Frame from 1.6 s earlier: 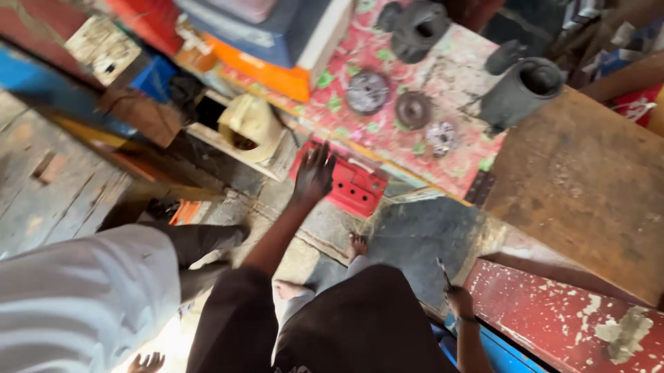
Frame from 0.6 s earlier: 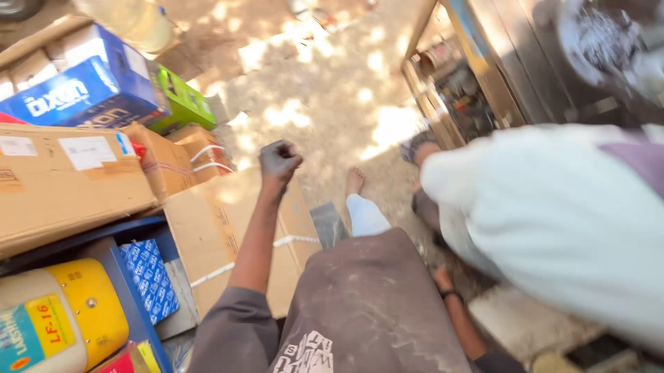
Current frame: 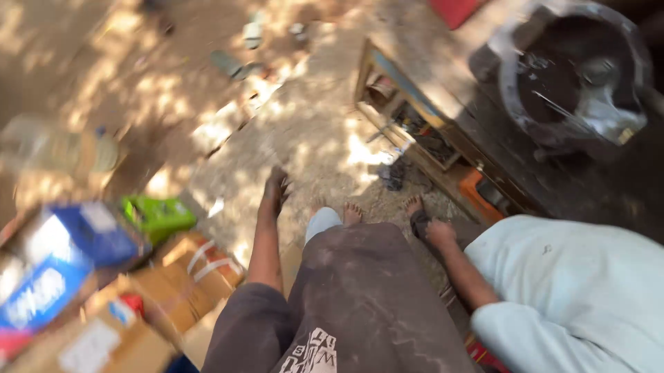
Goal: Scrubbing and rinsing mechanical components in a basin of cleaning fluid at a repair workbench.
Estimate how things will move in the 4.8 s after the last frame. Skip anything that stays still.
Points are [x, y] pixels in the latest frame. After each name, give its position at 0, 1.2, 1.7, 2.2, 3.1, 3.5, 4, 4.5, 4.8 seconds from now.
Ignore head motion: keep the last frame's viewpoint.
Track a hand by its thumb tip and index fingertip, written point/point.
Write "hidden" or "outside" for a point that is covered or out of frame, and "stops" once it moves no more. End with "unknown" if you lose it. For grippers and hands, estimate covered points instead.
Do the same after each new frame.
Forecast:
left hand: [274, 169]/[289, 161] outside outside outside outside outside outside outside outside
right hand: [427, 237]/[432, 235] outside outside outside outside outside outside outside outside

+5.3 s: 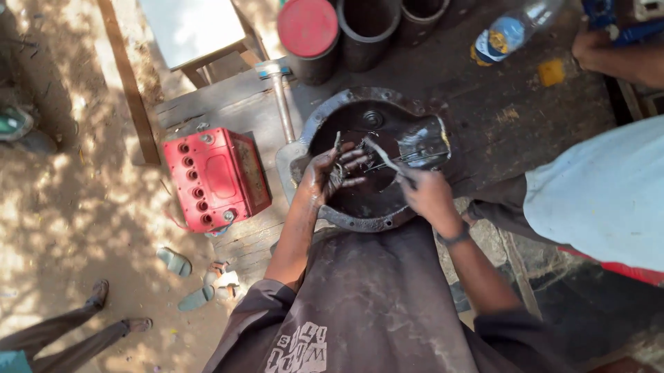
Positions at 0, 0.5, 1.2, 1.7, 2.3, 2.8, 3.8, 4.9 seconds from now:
toothbrush with dark handle: [390, 164] [374, 170] [396, 153] [367, 184] [364, 193] [390, 153] [371, 165] [360, 183]
small Y-shaped metal fork lever: [337, 159] [342, 162] [342, 165] [340, 161] [344, 155] [340, 165] [343, 149] [350, 144]
left hand: [332, 154]/[351, 143] [337, 155]/[358, 145] [336, 157]/[360, 152] [335, 155]/[353, 158] [338, 145]/[354, 146] [326, 148]/[347, 146] [334, 143]/[353, 140] [335, 139]/[346, 134]
right hand: [397, 181]/[395, 167] [390, 186]/[380, 165] [401, 177]/[398, 158] [383, 199]/[378, 181] [378, 205]/[375, 189] [398, 176]/[401, 167] [377, 197]/[380, 168] [364, 196]/[365, 182]

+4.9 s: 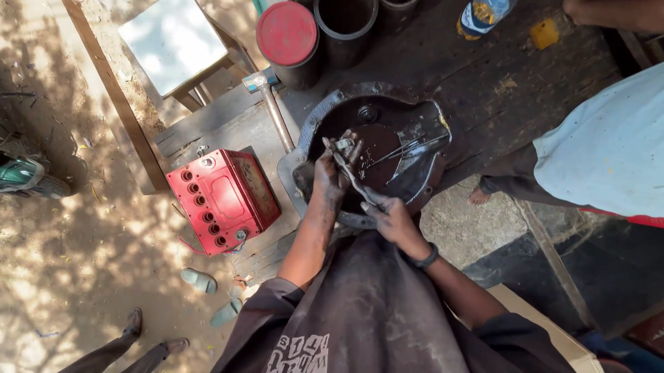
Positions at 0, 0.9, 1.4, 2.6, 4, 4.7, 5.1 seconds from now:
toothbrush with dark handle: [358, 185] [350, 177] [347, 197] [392, 163] [363, 170] [370, 168] [391, 157]
small Y-shaped metal fork lever: [344, 147] [334, 160] hidden [341, 165] [347, 165] [355, 173] [362, 173]
left hand: [329, 145]/[338, 138] [332, 150]/[337, 144] [333, 151]/[345, 146] [325, 158]/[335, 154] [329, 155]/[351, 147] [336, 160]/[359, 154] [363, 187]/[365, 169]
right hand: [364, 197]/[363, 184] [358, 205]/[351, 196] [358, 217]/[347, 208] [396, 182]/[397, 172] [374, 193]/[373, 170] [380, 187]/[382, 162] [400, 174]/[402, 171]

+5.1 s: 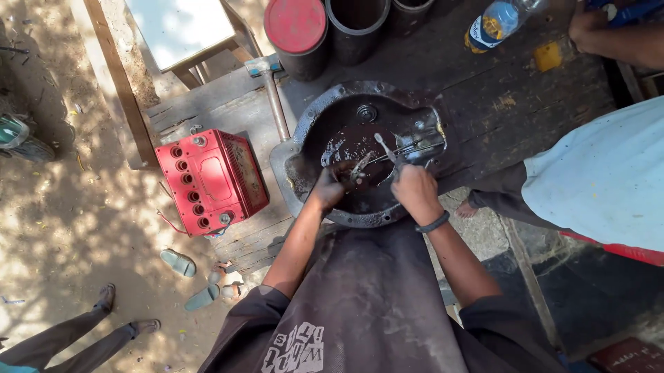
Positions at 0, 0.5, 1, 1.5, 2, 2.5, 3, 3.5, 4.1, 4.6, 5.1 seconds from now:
toothbrush with dark handle: [390, 154] [367, 177] [363, 185] [397, 161] [405, 168] [410, 163] [425, 168] [431, 170] [458, 192] [451, 198] [447, 195]
small Y-shaped metal fork lever: [359, 167] [353, 163] [347, 159] [341, 154] [363, 128] [385, 102] [428, 70] [426, 98] [423, 133] [424, 145] [424, 146]
left hand: [358, 181]/[362, 164] [349, 172]/[340, 150] [345, 172]/[316, 133] [337, 164]/[331, 142] [358, 169]/[363, 164] [381, 117]/[378, 102] [420, 66]/[427, 60] [427, 82]/[441, 80] [385, 109]/[434, 110] [402, 120]/[431, 124] [404, 121]/[422, 112]
right hand: [396, 173]/[399, 169] [382, 194]/[381, 177] [378, 194]/[385, 197] [400, 180]/[404, 176] [411, 187]/[414, 178] [417, 181]/[421, 173] [438, 181]/[434, 171] [447, 183]/[439, 171] [472, 207]/[470, 197] [464, 213]/[463, 204] [461, 212]/[462, 204]

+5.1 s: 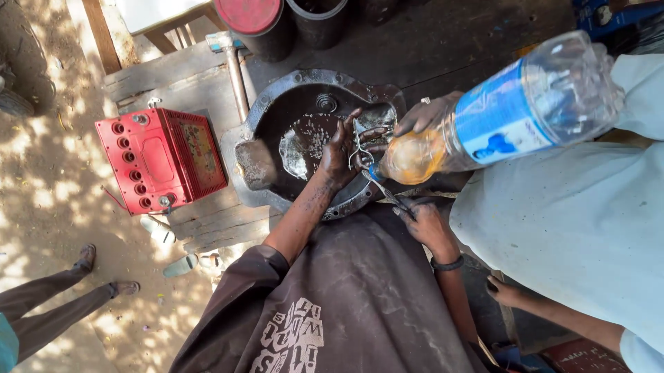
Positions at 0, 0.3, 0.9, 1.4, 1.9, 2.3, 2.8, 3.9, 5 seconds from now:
small Y-shaped metal fork lever: [359, 146] [358, 146] [360, 144] [360, 148] [358, 149] [360, 151] [362, 157] [349, 159] [353, 157]
left hand: [336, 121]/[360, 110] [334, 120]/[359, 108] [329, 120]/[363, 107] [328, 122]/[363, 109] [327, 123]/[363, 112] [350, 129]/[376, 130] [360, 146]/[376, 138] [348, 147]/[366, 139] [347, 145]/[370, 140]
right hand: [398, 212]/[403, 203] [398, 211]/[403, 202] [398, 211]/[403, 201] [396, 210]/[400, 199] [398, 211]/[401, 201] [396, 211]/[401, 201] [395, 214]/[398, 202] [392, 213]/[398, 203] [393, 211]/[397, 185]

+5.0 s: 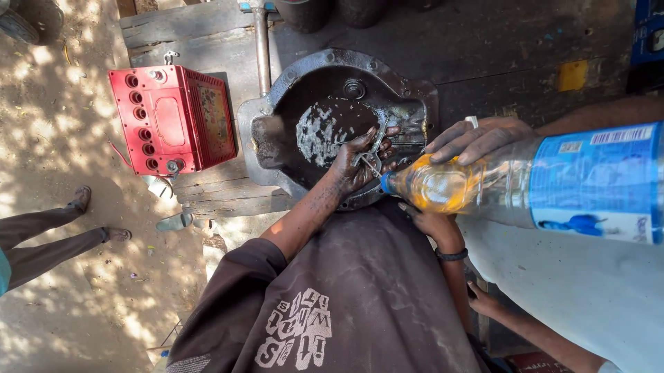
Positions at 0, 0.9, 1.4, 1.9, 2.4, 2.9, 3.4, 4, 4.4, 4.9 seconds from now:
toothbrush with dark handle: hidden [386, 190] [391, 192] [396, 199] [411, 188] [408, 182] [408, 186] [417, 192] [433, 188] [426, 186]
small Y-shaped metal fork lever: [375, 144] [372, 147] [367, 149] [367, 144] [367, 123] [363, 122] [394, 100] [446, 63] [460, 47] hidden
left hand: [371, 130]/[396, 130] [368, 130]/[391, 132] [359, 127]/[386, 130] [369, 125]/[378, 120] [372, 137]/[371, 116] [348, 134]/[347, 126] [332, 132]/[332, 122] [432, 69]/[443, 57] [442, 45]/[455, 45] [403, 118]/[407, 95]
right hand: [400, 205]/[409, 179] [482, 227]/[461, 192] [490, 243]/[458, 215] [400, 211]/[410, 196] [408, 204]/[416, 197] [405, 203]/[414, 198] [403, 208]/[412, 205] [414, 211]/[420, 207] [430, 206]/[433, 202] [429, 201]/[431, 200]

